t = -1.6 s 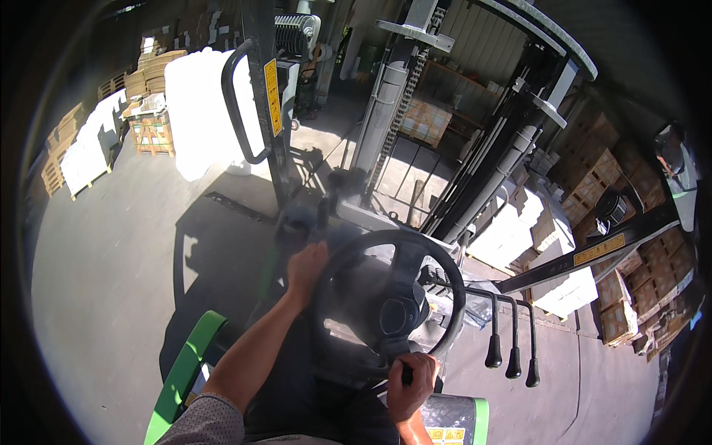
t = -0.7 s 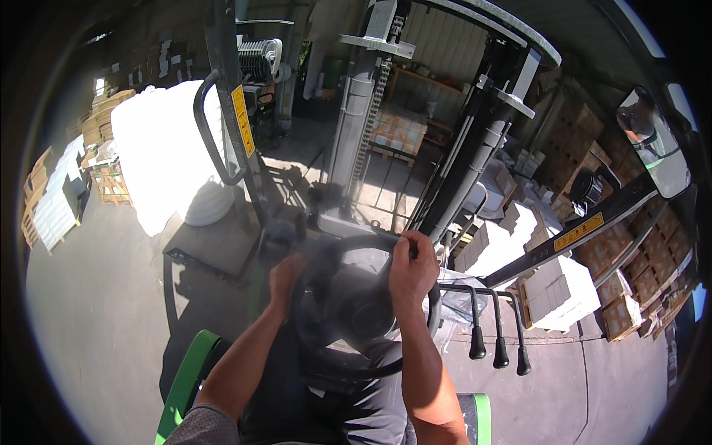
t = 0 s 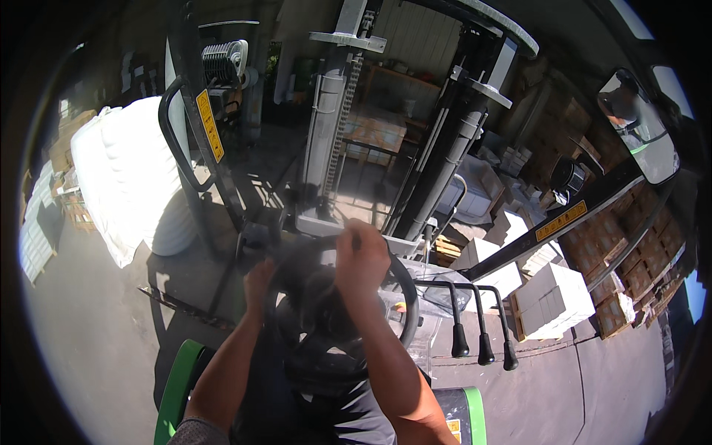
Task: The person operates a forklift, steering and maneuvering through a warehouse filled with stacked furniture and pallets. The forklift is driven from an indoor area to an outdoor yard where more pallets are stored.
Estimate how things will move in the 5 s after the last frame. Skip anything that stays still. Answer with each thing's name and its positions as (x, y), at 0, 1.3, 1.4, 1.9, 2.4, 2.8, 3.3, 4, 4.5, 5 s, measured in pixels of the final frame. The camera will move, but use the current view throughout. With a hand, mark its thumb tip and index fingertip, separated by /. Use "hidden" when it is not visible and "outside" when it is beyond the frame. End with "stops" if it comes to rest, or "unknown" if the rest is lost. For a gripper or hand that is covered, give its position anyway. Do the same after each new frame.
black steering wheel with knob: (340, 307) (374, 197) (373, 194) (378, 179) (380, 165) (380, 154) (379, 139) stops
black hydraulic control lever: (484, 340) (484, 340) (484, 340) (484, 340) (484, 340) (484, 340) (423, 127) (424, 146) (423, 144) (427, 129)
left hand: (271, 263)/(269, 269) (347, 152)/(347, 160) (347, 150)/(347, 156) (345, 147)/(344, 148) (353, 128)/(351, 132) (354, 117)/(353, 123) stops
right hand: (346, 229)/(349, 226) (404, 129)/(405, 127) (407, 130)/(407, 128) (410, 148)/(410, 148) (405, 134)/(405, 135) (401, 122)/(401, 123) (424, 122)/(427, 123) (422, 147)/(424, 149) (422, 146)/(424, 149) (425, 130)/(432, 129)

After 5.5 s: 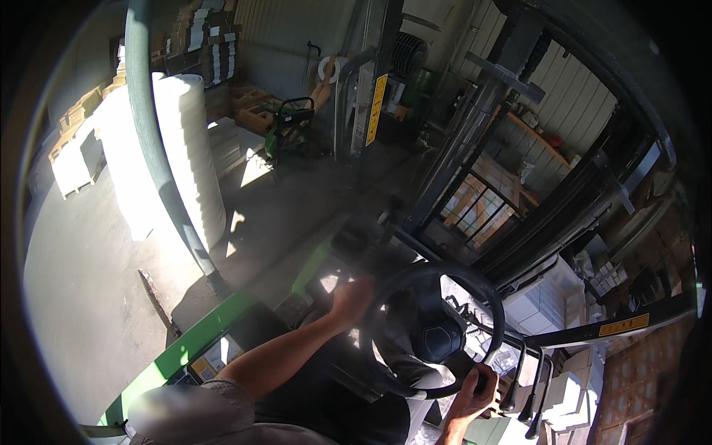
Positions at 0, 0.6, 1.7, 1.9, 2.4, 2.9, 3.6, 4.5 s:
black steering wheel with knob: (432, 332) (414, 339) (407, 373) (380, 412) outside outside outside outside
left hand: (368, 288)/(368, 289) (376, 303)/(370, 302) (324, 337)/(320, 342) (286, 387)/(286, 389) outside unknown
right hand: (472, 368)/(477, 364) (481, 393)/(489, 392) (287, 425)/(292, 422) (240, 440)/(242, 440) unknown

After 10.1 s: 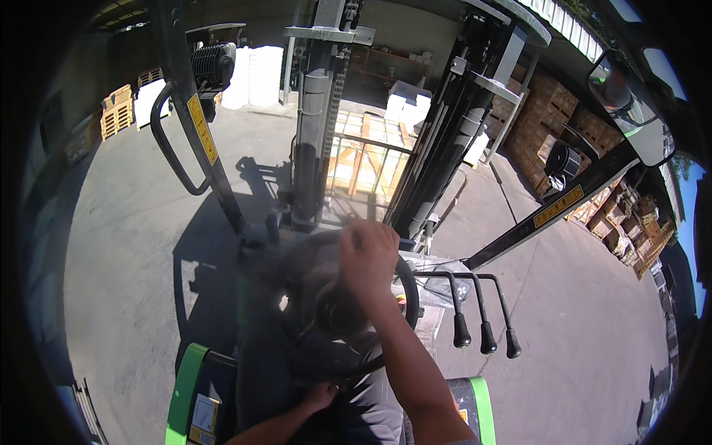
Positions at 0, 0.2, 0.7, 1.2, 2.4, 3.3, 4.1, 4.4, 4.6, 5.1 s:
black steering wheel with knob: (344, 305) (296, 330) (466, 308) (552, 297) (524, 188) (524, 187) (525, 175) (523, 170) (525, 163) (532, 159)
left hand: (334, 389)/(328, 392) (315, 400)/(309, 404) (411, 390)/(406, 389) (467, 376)/(464, 376) (494, 259)/(491, 264) (493, 242)/(490, 248) (497, 225)/(494, 231) (497, 215)/(493, 220) (499, 210)/(496, 215) (510, 208)/(507, 212)
right hand: (340, 234)/(345, 235) (357, 321)/(359, 322) (434, 370)/(441, 368) (525, 319)/(530, 316) (539, 198)/(541, 198) (538, 191)/(540, 193) (528, 183)/(529, 184) (541, 173)/(541, 174) (536, 157)/(536, 158) (522, 150)/(524, 150)

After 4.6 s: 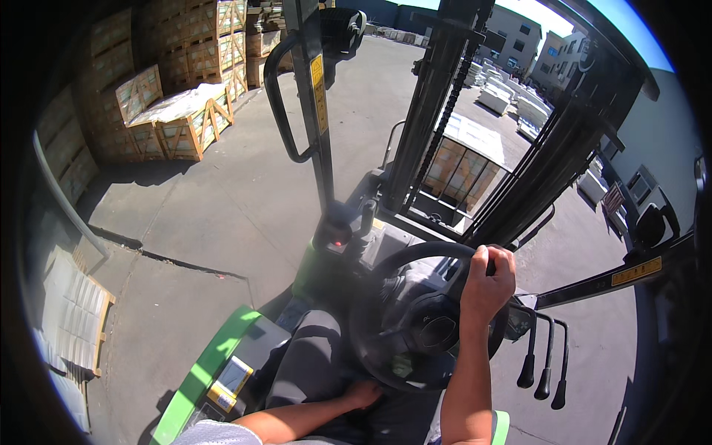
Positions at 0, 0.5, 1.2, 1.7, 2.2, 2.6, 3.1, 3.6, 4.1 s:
black steering wheel with knob: (429, 318) (466, 229) (486, 166) (480, 138) (470, 122) (461, 109) (451, 100) (432, 84) (426, 75)
left hand: (383, 388)/(378, 393) (420, 333)/(415, 339) (458, 268)/(453, 276) (463, 227)/(461, 233) (462, 199)/(460, 205) (454, 175)/(452, 181) (446, 150)/(444, 155) (428, 137)/(424, 143) (423, 124)/(420, 130)
right hand: (482, 256)/(483, 261) (425, 195)/(431, 193) (455, 154)/(459, 151) (460, 124)/(462, 122) (466, 99)/(467, 99) (468, 88)/(469, 89) (467, 91)/(469, 90) (449, 82)/(450, 81) (441, 74)/(442, 73)

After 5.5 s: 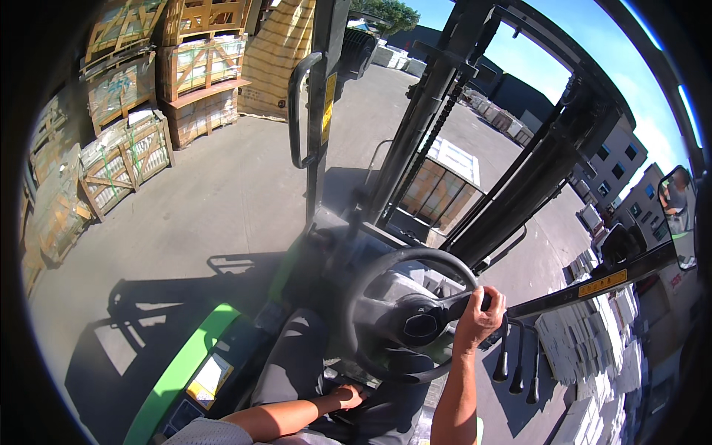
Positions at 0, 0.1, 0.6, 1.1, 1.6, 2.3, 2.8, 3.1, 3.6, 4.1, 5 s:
black steering wheel with knob: (415, 316) (421, 297) (434, 222) (443, 183) (441, 154) (448, 135) (448, 127) (450, 123) (450, 111) (465, 114) (451, 98)
left hand: (369, 393)/(361, 394) (372, 379)/(364, 380) (389, 328)/(382, 334) (400, 290)/(394, 295) (405, 248)/(398, 256) (424, 217)/(420, 223) (426, 199)/(422, 205) (431, 193)/(427, 198) unknown
right hand: (481, 289)/(484, 290) (475, 258)/(478, 260) (429, 176)/(435, 176) (427, 149)/(433, 148) (422, 129)/(427, 128) (428, 120)/(433, 118) (429, 115)/(432, 114) (433, 113)/(435, 112) (433, 102)/(436, 101) (448, 103)/(451, 102) (439, 92)/(441, 91)

